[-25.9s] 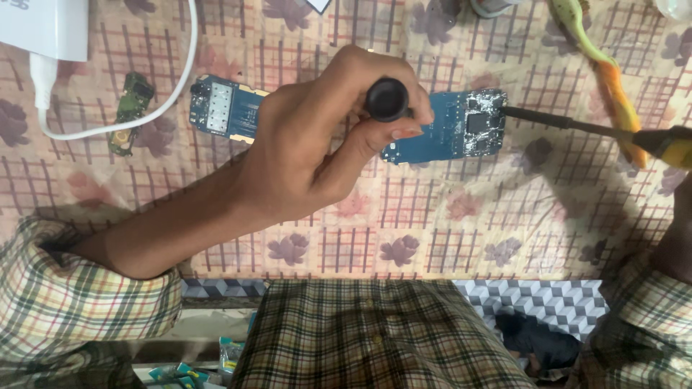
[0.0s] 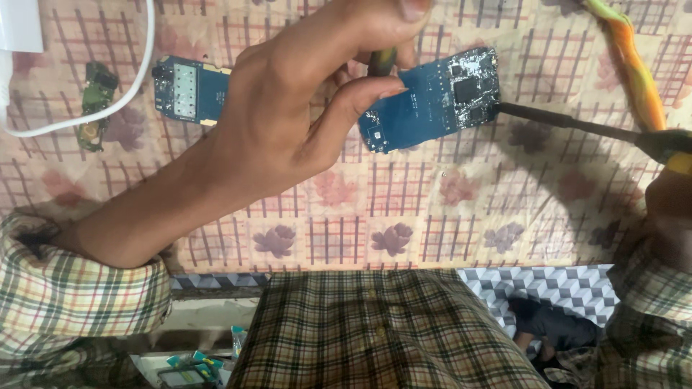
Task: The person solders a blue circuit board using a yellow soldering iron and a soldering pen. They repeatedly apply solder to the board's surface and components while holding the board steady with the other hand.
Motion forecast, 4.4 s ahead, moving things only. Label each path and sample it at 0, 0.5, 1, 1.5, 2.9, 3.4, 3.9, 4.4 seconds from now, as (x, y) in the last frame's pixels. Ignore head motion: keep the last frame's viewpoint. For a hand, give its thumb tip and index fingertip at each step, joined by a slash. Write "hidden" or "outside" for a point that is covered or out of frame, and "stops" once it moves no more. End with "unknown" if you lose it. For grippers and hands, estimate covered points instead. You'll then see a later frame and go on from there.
yellow soldering iron: hidden hidden (642, 191) (684, 200) outside outside outside outside
blue circuit board with black chip: (429, 103) (427, 103) (427, 144) (444, 159) (437, 160) (437, 163) (436, 152) (442, 153)
black-capped screwdriver: (383, 52) (385, 45) (385, 95) (406, 100) (401, 88) (406, 94) (397, 77) (399, 80)
left hand: (391, 82)/(397, 48) (378, 82)/(384, 44) (396, 131)/(397, 92) (403, 135)/(420, 103) (398, 130)/(414, 98) (402, 131)/(418, 106) (396, 123)/(409, 93) (398, 122)/(412, 88)

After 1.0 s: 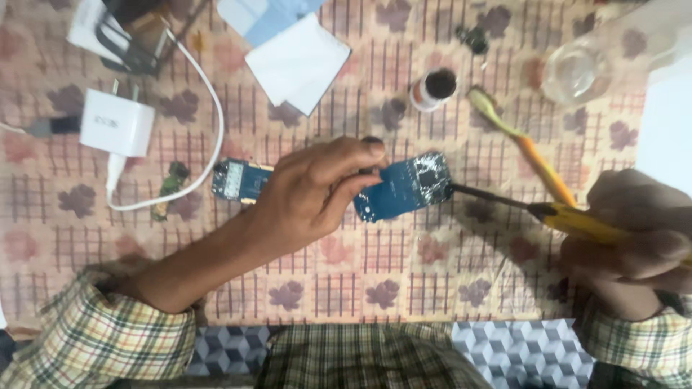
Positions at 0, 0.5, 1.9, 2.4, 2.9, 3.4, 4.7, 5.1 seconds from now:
yellow soldering iron: (578, 223) (603, 226) (616, 161) (572, 174) (642, 167) (623, 166) (565, 192) (553, 221)
blue circuit board with black chip: (403, 187) (415, 195) (409, 195) (408, 197) (408, 190) (412, 190) (402, 189) (402, 186)
black-capped screwdriver: (371, 153) (385, 156) (380, 148) (383, 151) (376, 141) stops
left hand: (381, 179)/(378, 150) (386, 181)/(391, 156) (382, 177)/(386, 153) (384, 178)/(388, 157) (380, 173)/(383, 149) (381, 172)/(384, 146) (382, 170)/(388, 145) (380, 167)/(384, 153)
right hand: (610, 207)/(611, 201) (685, 218)/(665, 223) (664, 157)/(653, 133) (556, 163)/(582, 156) (690, 166)/(653, 153) outside/(676, 134) (652, 167)/(628, 177) (591, 225)/(595, 225)

